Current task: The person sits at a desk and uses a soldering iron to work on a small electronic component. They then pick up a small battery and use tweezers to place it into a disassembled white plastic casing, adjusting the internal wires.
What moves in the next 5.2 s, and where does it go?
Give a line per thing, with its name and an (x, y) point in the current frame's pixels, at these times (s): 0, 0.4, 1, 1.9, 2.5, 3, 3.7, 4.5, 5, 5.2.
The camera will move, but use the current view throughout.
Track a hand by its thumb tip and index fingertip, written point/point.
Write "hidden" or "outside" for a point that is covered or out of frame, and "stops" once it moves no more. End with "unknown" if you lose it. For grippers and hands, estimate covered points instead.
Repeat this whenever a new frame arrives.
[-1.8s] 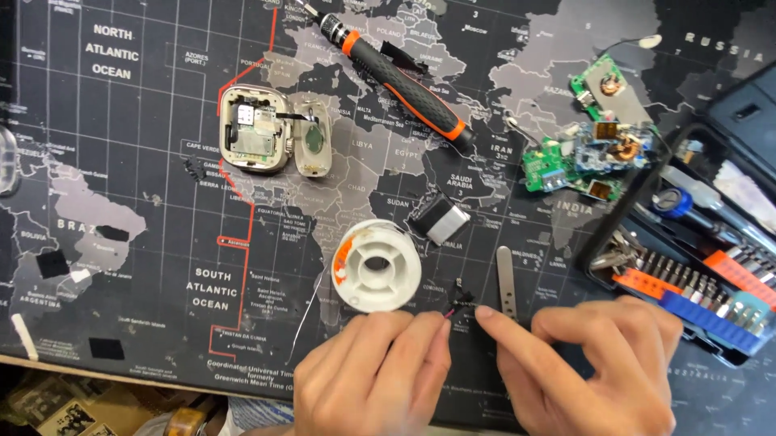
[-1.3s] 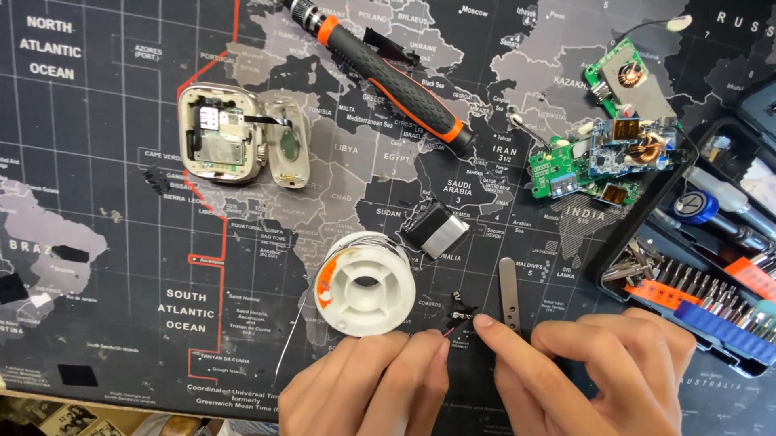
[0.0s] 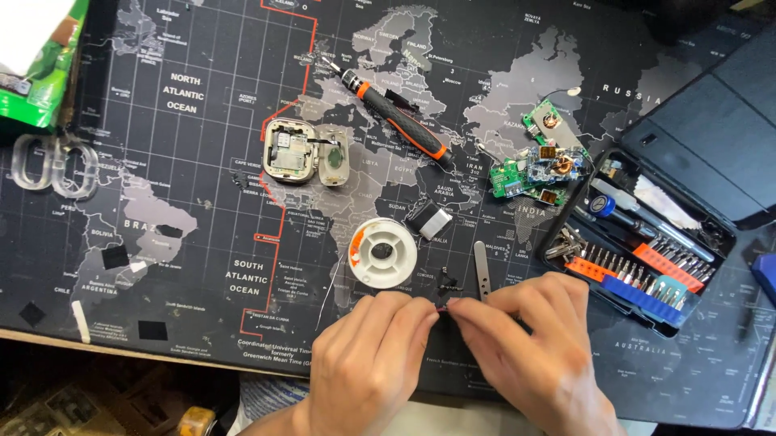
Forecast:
black-handled soldering iron: hidden hidden hidden hidden outside (620, 374) (602, 422) (530, 378) (521, 359) (517, 356)
small battery wired to a black component: (445, 291) (452, 290) hidden hidden (443, 285) (439, 275) (447, 298) (435, 279) stops
left hand: (428, 309)/(427, 311) (433, 304)/(430, 311) (427, 295)/(438, 306) (425, 313)/(424, 321) (428, 298)/(421, 301) (423, 288)/(419, 287) (426, 307)/(426, 314) (420, 291)/(414, 301) stops

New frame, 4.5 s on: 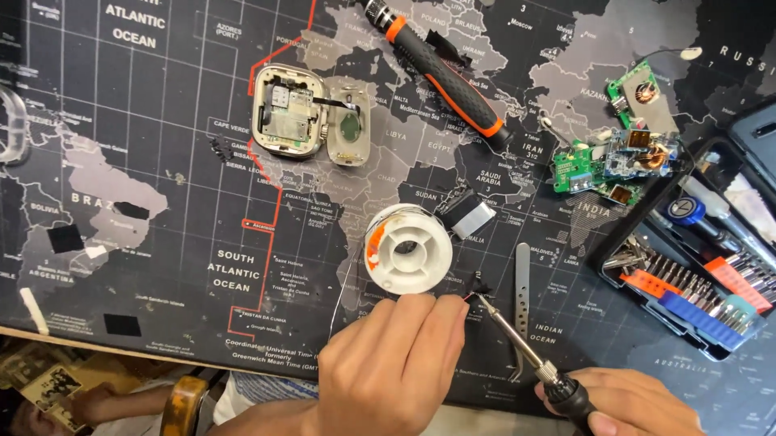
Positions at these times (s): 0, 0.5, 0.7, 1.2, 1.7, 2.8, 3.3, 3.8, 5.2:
black-handled soldering iron: (560, 388) (563, 380) (562, 379) (562, 380) (562, 380) (564, 379) (567, 384) (624, 400) (632, 401)
left hand: (459, 306)/(447, 311) (459, 302)/(446, 321) (453, 302)/(446, 316) (434, 299)/(438, 336) (434, 294)/(438, 341) (423, 307)/(439, 339) (426, 303)/(440, 337) (440, 295)/(438, 336) (434, 295)/(437, 338)
right hand: (588, 415)/(555, 401) (605, 428)/(596, 402) outside/(605, 405) (600, 426)/(600, 407) (598, 425)/(597, 401) (597, 413)/(592, 398) (603, 426)/(603, 405) outside/(686, 425) outside/(698, 427)

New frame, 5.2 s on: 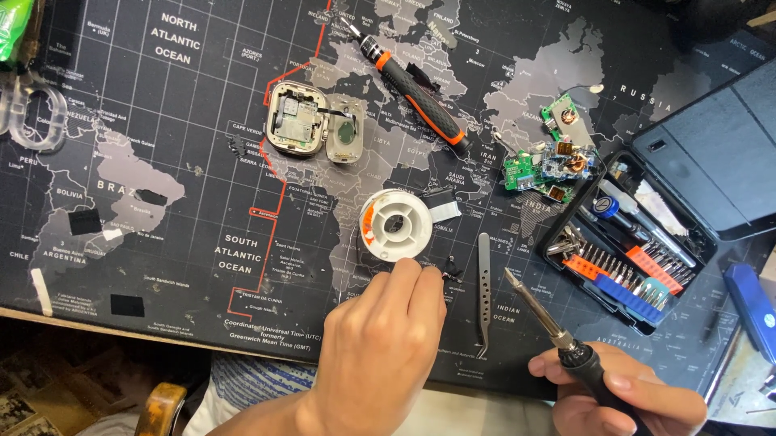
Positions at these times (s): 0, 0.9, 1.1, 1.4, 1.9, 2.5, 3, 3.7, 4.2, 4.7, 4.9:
black-handled soldering iron: (580, 361) (592, 357) (596, 352) (603, 356) (588, 339) (578, 339) (545, 329) (536, 314) (529, 297) (532, 286) (533, 288)
small battery wired to a black component: (450, 271) (453, 276) (458, 276) (459, 274) (460, 272) (465, 287) (463, 295) (454, 292) (447, 285) (444, 288) (442, 290)
left hand: (418, 278)/(422, 313) (419, 302)/(426, 325) (417, 307)/(430, 333) (426, 307)/(440, 328) (421, 299)/(437, 318) (438, 323)/(441, 296) (436, 334)/(436, 306) (433, 332)/(427, 300) (421, 318)/(417, 296) (420, 327)/(418, 306) (420, 327)/(417, 308)
right hand: (620, 396)/(629, 376) (624, 423)/(626, 383) (615, 415)/(609, 377) (608, 412)/(596, 372) (562, 355)/(574, 349) (549, 356)/(544, 356) (489, 323)/(514, 337) (469, 317)/(506, 335) (462, 309)/(501, 326) (468, 304)/(500, 321) (468, 305)/(501, 321)

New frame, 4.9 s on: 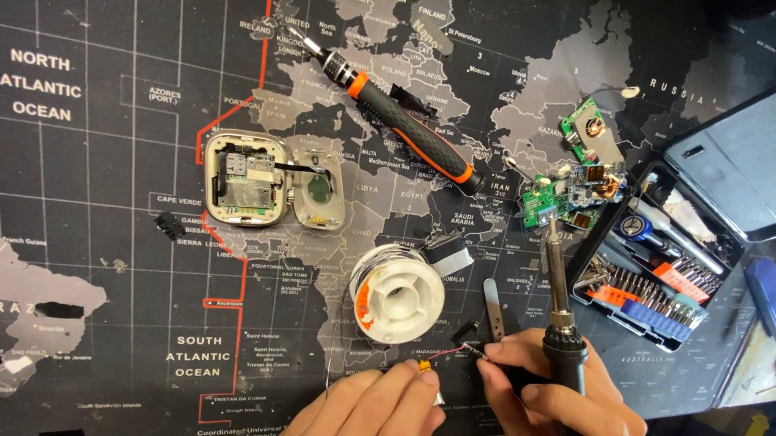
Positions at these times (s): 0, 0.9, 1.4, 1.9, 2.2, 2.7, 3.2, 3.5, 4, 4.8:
black-handled soldering iron: (564, 345) (564, 376) (579, 397) (581, 400) (573, 390) (567, 381) (567, 380) (567, 381) (568, 387) (563, 403)
small battery wired to a black component: (456, 351) (478, 368) (491, 373) (503, 378) (497, 375) (496, 368) (498, 366) (498, 362) (493, 367) (492, 373)
left hand: (436, 406)/(428, 373) (456, 399)/(457, 373) (472, 374)/(464, 381) (470, 362)/(467, 374) (476, 369)/(471, 365) (467, 366)/(467, 370) (467, 366)/(466, 375) (470, 364)/(469, 367) (469, 372)/(466, 369) (466, 388)/(453, 411)
right hand: (487, 365)/(532, 393) (498, 386)/(530, 412) (543, 409)/(542, 413) (522, 401)/(549, 419) (509, 394)/(542, 414) (506, 387)/(538, 409) (505, 389)/(537, 411) (505, 387)/(534, 409) (508, 391)/(536, 414) (517, 398)/(529, 416)

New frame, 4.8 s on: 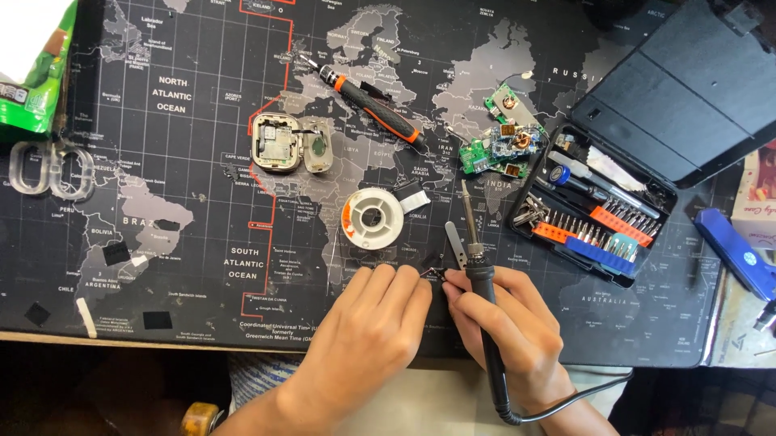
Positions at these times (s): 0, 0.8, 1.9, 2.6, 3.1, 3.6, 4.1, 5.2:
black-handled soldering iron: (483, 291) (489, 307) (492, 305) (579, 316) (587, 315) (499, 327) stops
small battery wired to a black component: (432, 274) (444, 301) (461, 305) (460, 300) (467, 314) (455, 312) stops
left hand: (412, 284)/(407, 309) (433, 310)/(429, 308) (449, 325)/(442, 324) (459, 320)/(446, 321) (455, 318)/(446, 318) (451, 319)/(441, 317) (445, 321)/(434, 324) (455, 323)/(442, 328)
right hand: (450, 291)/(457, 300) (462, 306)/(468, 319) (485, 311)/(472, 313) (583, 360)/(565, 346) (605, 368)/(574, 347) (472, 326)/(482, 337) (469, 319)/(477, 328) (474, 322)/(482, 330)

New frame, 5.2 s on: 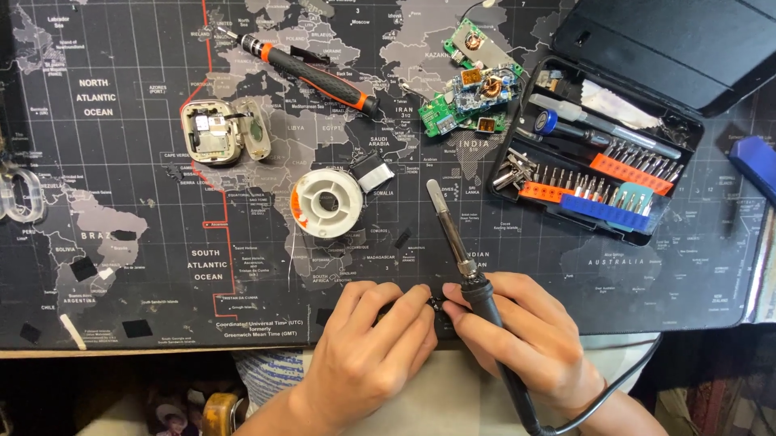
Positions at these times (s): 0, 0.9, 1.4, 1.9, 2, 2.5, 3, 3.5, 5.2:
black-handled soldering iron: (483, 305) (563, 371) (535, 360) (530, 359) (529, 359) (526, 361) (523, 362) (500, 375) (566, 379)
left hand: (432, 310)/(420, 316) (425, 306)/(416, 315) (420, 306)/(412, 318) (418, 306)/(412, 317) (418, 307)/(413, 317) (416, 307)/(412, 318) (413, 309)/(411, 320) stops
right hand: (452, 306)/(461, 316) (599, 385)/(587, 372) (562, 371)/(548, 361) (559, 374)/(543, 363) (559, 375)/(542, 363) (552, 375)/(540, 364) (545, 377)/(538, 370) (517, 416)/(522, 384) (609, 422)/(610, 394)

